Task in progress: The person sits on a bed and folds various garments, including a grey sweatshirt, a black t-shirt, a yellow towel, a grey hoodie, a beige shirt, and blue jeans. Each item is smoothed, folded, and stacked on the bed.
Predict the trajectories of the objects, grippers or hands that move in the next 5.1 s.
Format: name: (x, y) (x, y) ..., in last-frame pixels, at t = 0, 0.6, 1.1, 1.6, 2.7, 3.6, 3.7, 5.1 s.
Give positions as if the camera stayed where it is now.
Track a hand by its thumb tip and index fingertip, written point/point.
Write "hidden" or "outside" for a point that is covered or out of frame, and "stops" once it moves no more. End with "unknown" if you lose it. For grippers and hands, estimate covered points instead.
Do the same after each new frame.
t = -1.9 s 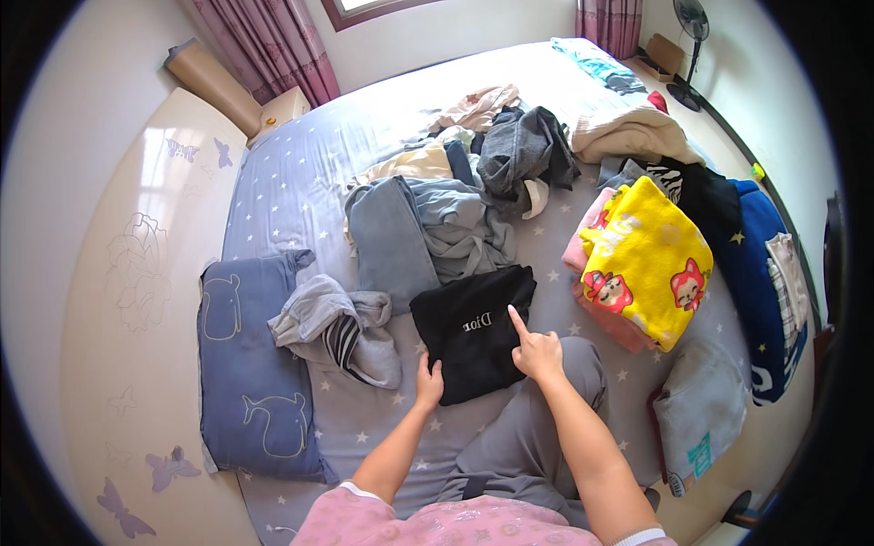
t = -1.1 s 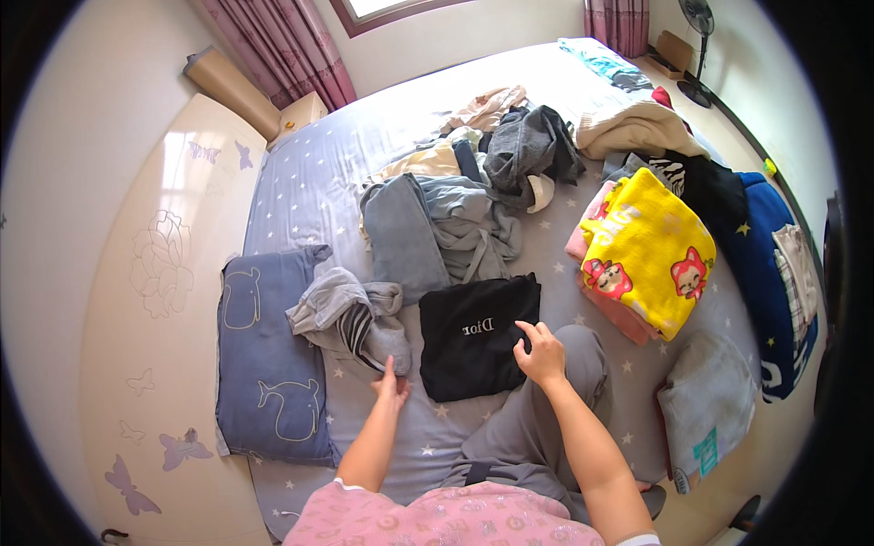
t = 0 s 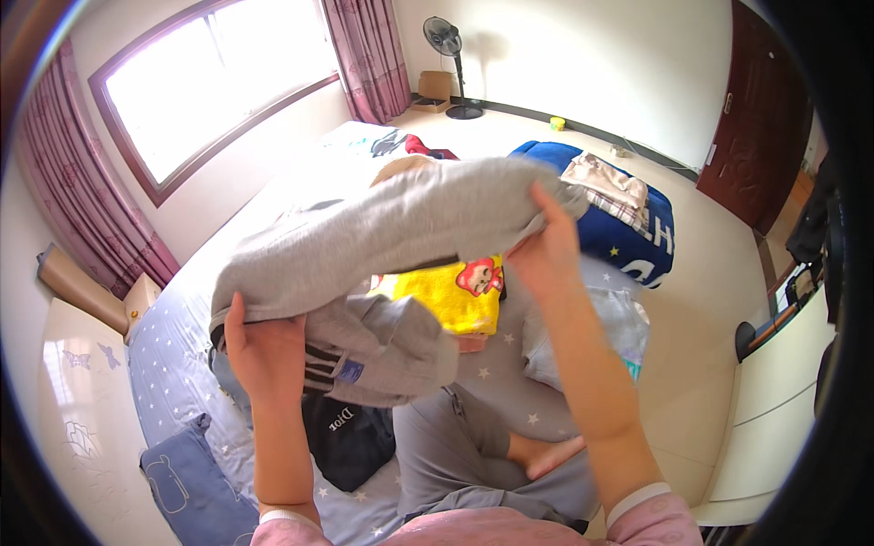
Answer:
grey sweatpants with black stripes: (382, 243) (546, 218) (516, 229) (494, 377) (519, 373) (451, 396) (450, 396) (504, 380)
left hand: (232, 299)/(245, 267) (349, 351)/(384, 338) (303, 325)/(316, 312) (329, 437)/(329, 427) (447, 442)/(455, 401) (388, 403)/(403, 398) (395, 406)/(402, 397) (414, 376)/(439, 379)
right hand: (537, 184)/(516, 173) (744, 170)/(719, 106) (768, 122)/(741, 96) (671, 340)/(661, 330) (657, 367)/(640, 360) (435, 474)/(420, 428) (433, 475)/(420, 428) (574, 377)/(557, 360)

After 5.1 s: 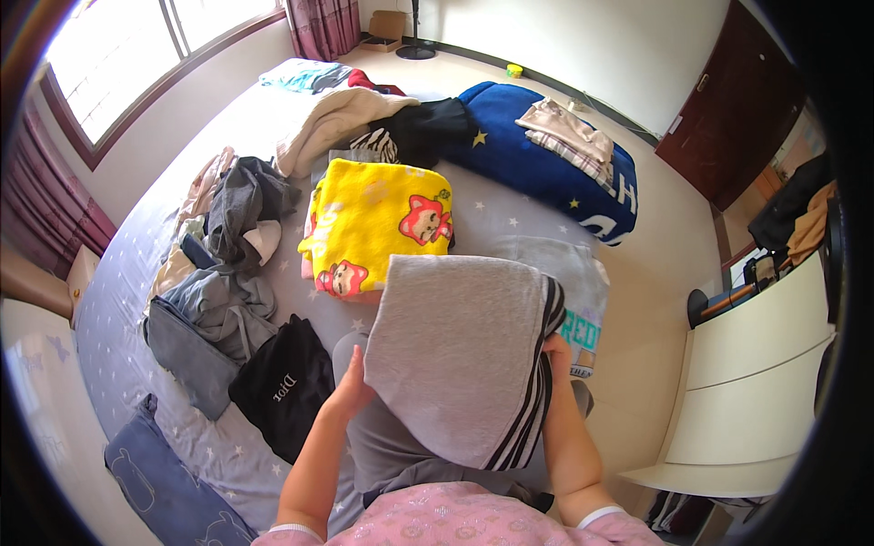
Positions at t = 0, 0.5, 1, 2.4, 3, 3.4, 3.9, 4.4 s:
grey sweatpants with black stripes: (462, 355) (431, 383) (391, 399) (376, 387) (378, 387) (385, 388) (382, 384) (222, 414)
left hand: (356, 343)/(385, 343) (386, 393)/(389, 390) (319, 361)/(355, 348) (323, 370)/(311, 366) (321, 377)/(327, 376) (322, 386)/(337, 397) (318, 403)/(328, 397) (191, 468)/(197, 455)
right hand: (536, 346)/(518, 325) (493, 359)/(480, 349) (472, 377)/(435, 337) (421, 346)/(439, 329) (444, 361)/(443, 362) (453, 371)/(445, 371) (457, 382)/(448, 365) (284, 398)/(273, 367)

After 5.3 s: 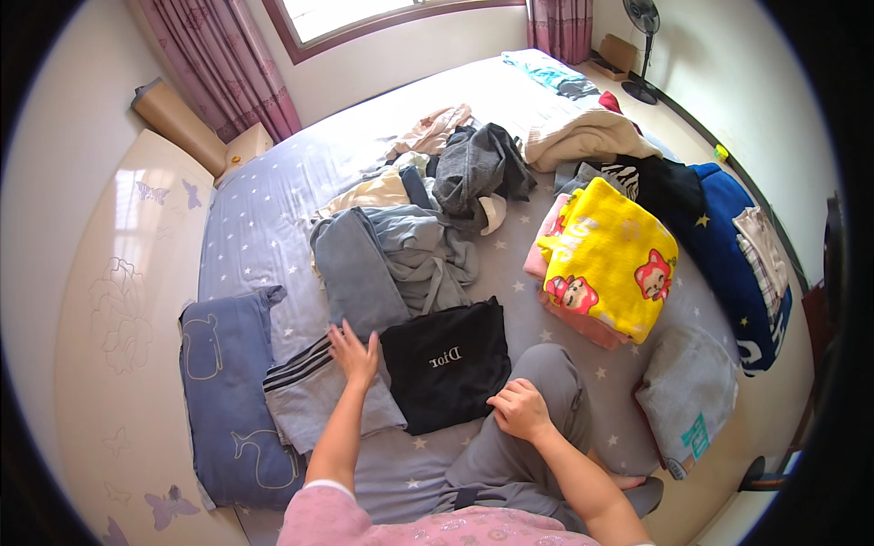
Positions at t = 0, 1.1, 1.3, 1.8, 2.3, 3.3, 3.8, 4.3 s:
grey sweatpants with black stripes: (317, 396) (331, 347) stops
folded blue jeans: (358, 270) (294, 300) (227, 326) (324, 405) (330, 400) stops
grey-blue BOY hoodie: (426, 255) (426, 255) (426, 255) (426, 255) (426, 255) (497, 343) (486, 347) (466, 244)
left hand: (373, 336)/(340, 322) (270, 326)/(263, 312) (251, 374)/(240, 355) (364, 443)/(329, 410) (394, 309)/(385, 305) (535, 501)/(563, 487) (430, 284)/(436, 292) unknown
right hand: (497, 408)/(493, 404) (498, 404)/(497, 401) (498, 406)/(498, 403) (499, 407)/(497, 405) (521, 403)/(516, 396) (547, 387)/(544, 357) (545, 412)/(556, 378) (611, 396)/(601, 383)

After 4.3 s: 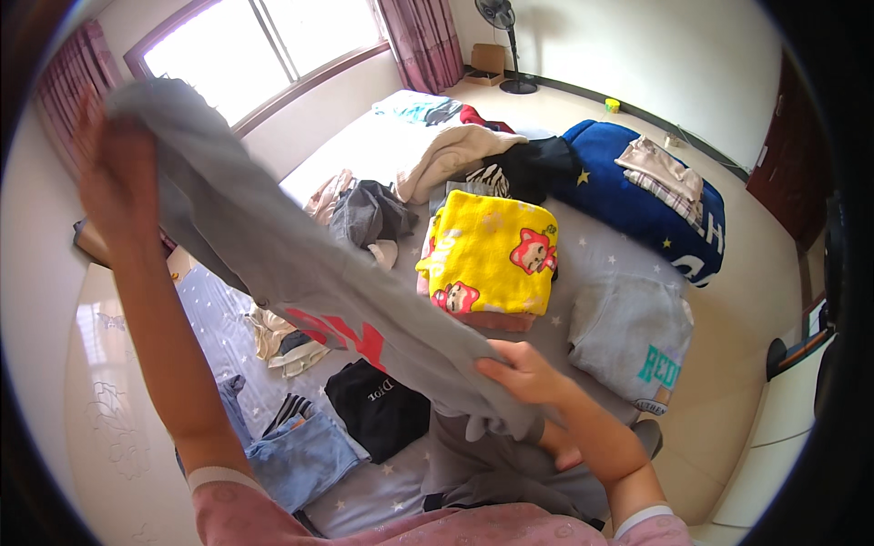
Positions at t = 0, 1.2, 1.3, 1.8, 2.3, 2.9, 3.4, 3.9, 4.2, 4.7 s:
grey-blue BOY hoodie: (321, 293) (561, 394) (568, 387) (554, 384) (551, 386) (565, 371) (565, 370) (559, 378) (558, 376) (566, 375)
left hand: (92, 132)/(101, 95) (416, 381)/(422, 351) (388, 352)/(400, 330) (375, 334)/(376, 319) (459, 461)/(475, 448) (488, 404)/(484, 388) (470, 428)/(485, 422) (494, 465)/(512, 446) (494, 448)/(502, 441) (500, 443)/(505, 443)
right hand: (482, 370)/(474, 362) (676, 424)/(691, 404) (696, 416)/(707, 397) (704, 404)/(704, 402) (563, 470)/(580, 443) (549, 434)/(589, 409) (616, 424)/(612, 414) (556, 467)/(561, 443) (557, 464)/(569, 440) (582, 463)/(588, 443)

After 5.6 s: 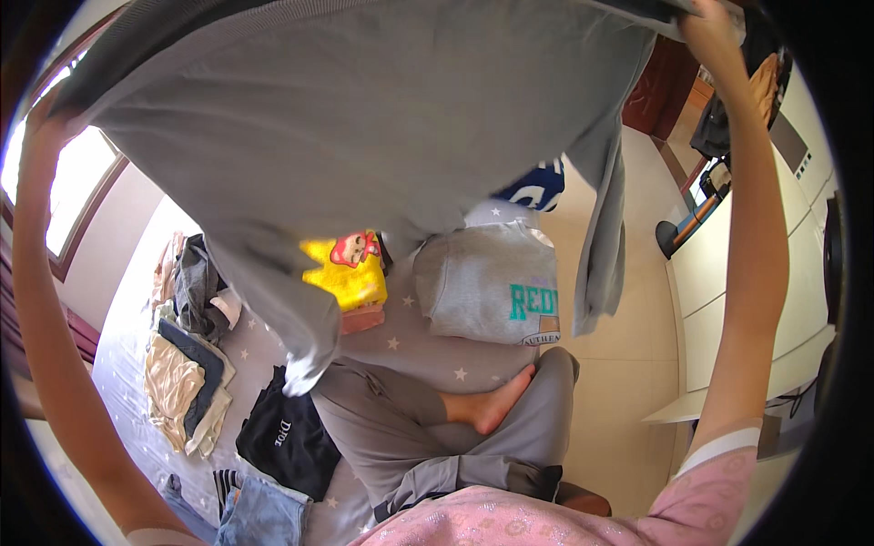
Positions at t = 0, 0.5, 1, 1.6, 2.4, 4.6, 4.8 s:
grey-blue BOY hoodie: (396, 130) (438, 352) (444, 357) (442, 353) (449, 354) (459, 356) (459, 355)
left hand: (94, 146)/(92, 126) (343, 492)/(366, 477) (395, 429)/(397, 414) (408, 403)/(408, 382) (409, 403)/(411, 383) (390, 358)/(397, 337) (378, 336)/(364, 334)
right hand: (698, 17)/(694, 13) (628, 393)/(606, 392) (575, 353)/(572, 357) (553, 324)/(541, 338) (601, 335)/(589, 334) (470, 350)/(469, 335) (473, 348)/(469, 335)

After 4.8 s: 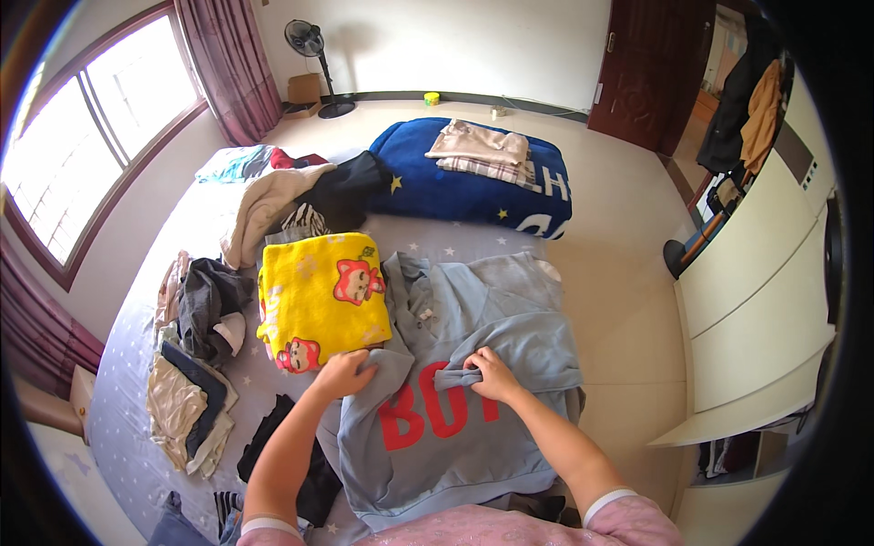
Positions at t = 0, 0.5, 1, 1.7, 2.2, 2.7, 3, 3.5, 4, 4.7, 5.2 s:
grey-blue BOY hoodie: (457, 389) (444, 392) (444, 394) (439, 392) (437, 395) (437, 395) (434, 394) (440, 392) (438, 391) (435, 386) (443, 387)
left hand: (376, 370)/(362, 368) (281, 412)/(275, 386) (261, 436)/(253, 414) (228, 456)/(216, 443) (194, 429)/(195, 433) (180, 461)/(180, 459) (163, 458)/(159, 455) (252, 482)/(236, 476) (253, 495)/(224, 489) (187, 438)/(188, 439) (331, 410)/(323, 393)
right hand: (472, 380)/(468, 368) (472, 379)/(468, 366) (475, 379)/(471, 367) (475, 378)/(470, 366) (475, 376)/(469, 365) (474, 374)/(471, 367) (487, 360)/(486, 349) (702, 308)/(692, 301) (710, 319)/(703, 314) (688, 313)/(692, 307) (530, 362)/(536, 333)

